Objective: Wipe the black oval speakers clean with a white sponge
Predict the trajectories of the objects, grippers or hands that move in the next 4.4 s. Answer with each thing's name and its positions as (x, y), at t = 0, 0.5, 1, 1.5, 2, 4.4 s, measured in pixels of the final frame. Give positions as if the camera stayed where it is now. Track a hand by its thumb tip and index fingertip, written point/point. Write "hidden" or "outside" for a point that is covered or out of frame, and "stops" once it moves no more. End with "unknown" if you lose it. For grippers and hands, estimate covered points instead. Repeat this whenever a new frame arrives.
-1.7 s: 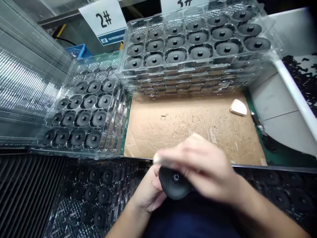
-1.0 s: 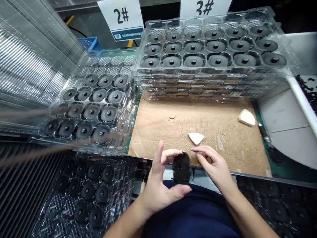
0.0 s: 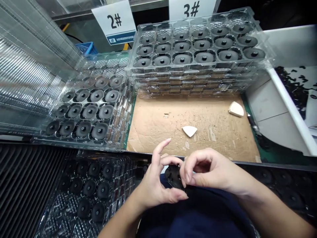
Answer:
black oval speaker: (175, 177) (194, 169) (196, 150) (197, 151) (161, 148) hidden
left hand: (185, 202)/(181, 159) (199, 164)/(191, 160) (194, 139)/(200, 144) (196, 143)/(206, 151) (154, 139)/(156, 149) (163, 150)/(171, 134)
right hand: (184, 183)/(185, 181) (207, 149)/(203, 148) (204, 154)/(207, 129) (208, 153)/(208, 131) (187, 129)/(180, 126) unknown

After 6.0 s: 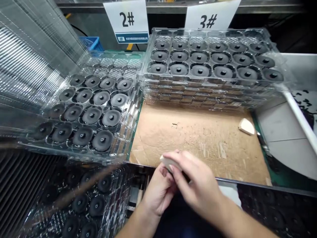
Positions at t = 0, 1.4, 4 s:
white triangular sponge: (168, 163) hidden (205, 181)
black oval speaker: (171, 171) (256, 210) (196, 190)
left hand: (175, 172)/(175, 153) (261, 196)/(239, 167) (190, 190)/(196, 168)
right hand: (182, 161)/(171, 152) (291, 189)/(256, 188) (213, 176)/(189, 177)

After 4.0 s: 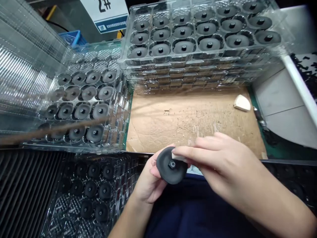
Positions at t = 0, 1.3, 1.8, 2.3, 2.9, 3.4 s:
white triangular sponge: (179, 156) (187, 173) (186, 153) (185, 140) (181, 137) (181, 137)
black oval speaker: (171, 165) (189, 162) (192, 169) (196, 177) (177, 161) (162, 154)
left hand: (162, 164)/(176, 146) (185, 173)/(180, 139) unknown
right hand: (184, 150)/(166, 155) (194, 178)/(175, 167) (221, 165)/(196, 158) (189, 138)/(176, 140) (191, 148)/(187, 135) (177, 151)/(178, 157)

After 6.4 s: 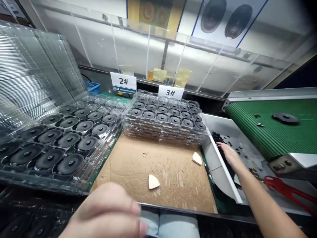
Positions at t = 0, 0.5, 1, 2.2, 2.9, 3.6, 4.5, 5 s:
white triangular sponge: (154, 182) (154, 182) (154, 182) (146, 180) (132, 194) hidden (180, 180) (141, 201)
black oval speaker: hidden hidden hidden (124, 201) (138, 185) (166, 212) (164, 188) (152, 188)

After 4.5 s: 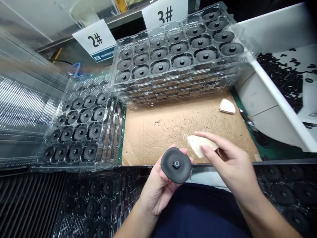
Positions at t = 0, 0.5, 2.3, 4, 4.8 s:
white triangular sponge: (199, 145) (153, 181) (168, 157) hidden (159, 176)
black oval speaker: (176, 165) (161, 166) hidden hidden (153, 170)
left hand: (170, 171)/(176, 148) (162, 180)/(165, 158) unknown
right hand: (195, 151)/(187, 142) (165, 181)/(149, 175) (176, 167)/(160, 167) (159, 178)/(145, 179) (151, 188)/(136, 183)

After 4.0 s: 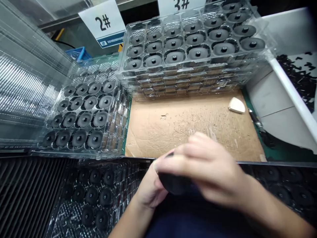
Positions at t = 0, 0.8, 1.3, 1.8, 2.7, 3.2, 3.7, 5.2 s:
white triangular sponge: hidden (157, 169) (193, 166) (172, 169) (182, 179) (186, 145) (177, 137) (186, 140)
black oval speaker: hidden (166, 160) (176, 168) (176, 165) (175, 160) (186, 164) (177, 167) (188, 173)
right hand: (182, 165)/(163, 166) (169, 176)/(153, 170) (200, 170)/(183, 164) (192, 172)/(171, 173) (181, 174)/(167, 172) (203, 157)/(186, 152) (188, 140)/(173, 136) (197, 170)/(195, 160)

